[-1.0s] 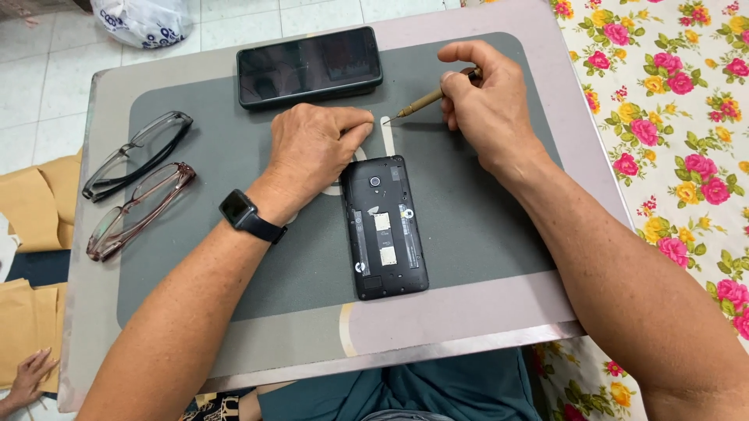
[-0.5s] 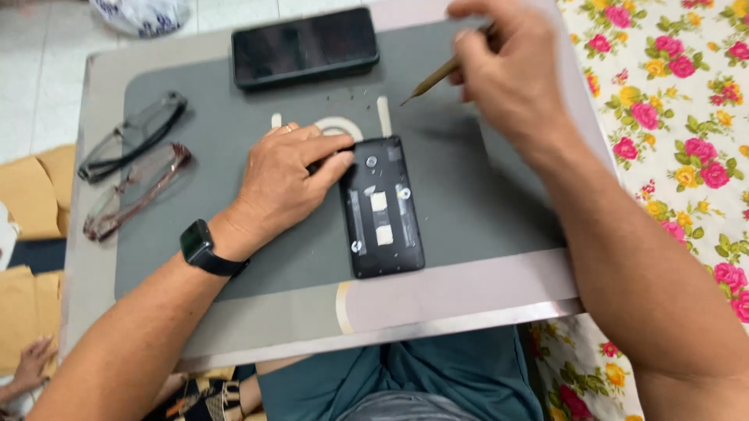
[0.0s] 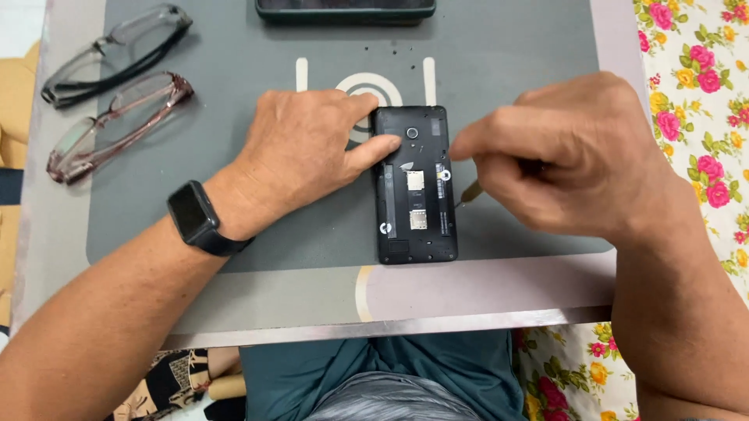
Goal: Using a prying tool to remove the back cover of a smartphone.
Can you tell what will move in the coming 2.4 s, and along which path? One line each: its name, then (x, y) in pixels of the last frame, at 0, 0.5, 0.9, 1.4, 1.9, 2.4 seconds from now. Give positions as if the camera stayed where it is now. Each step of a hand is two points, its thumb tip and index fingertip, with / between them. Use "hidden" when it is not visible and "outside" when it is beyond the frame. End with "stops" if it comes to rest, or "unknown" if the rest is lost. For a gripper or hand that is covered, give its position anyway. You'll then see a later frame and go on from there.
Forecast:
small brass-colored screwdriver (prying tool): (474, 189) (490, 209) (477, 208) (474, 214) (483, 222) hidden
left hand: (394, 142)/(362, 114) (394, 138)/(349, 122) (393, 138)/(355, 113) (393, 140)/(357, 116) (389, 135)/(349, 128) (386, 129)/(351, 123)
right hand: (507, 136)/(461, 160) (530, 163)/(490, 186) (520, 166)/(478, 189) (506, 173)/(469, 196) (519, 206)/(478, 186) (480, 208)/(439, 186)

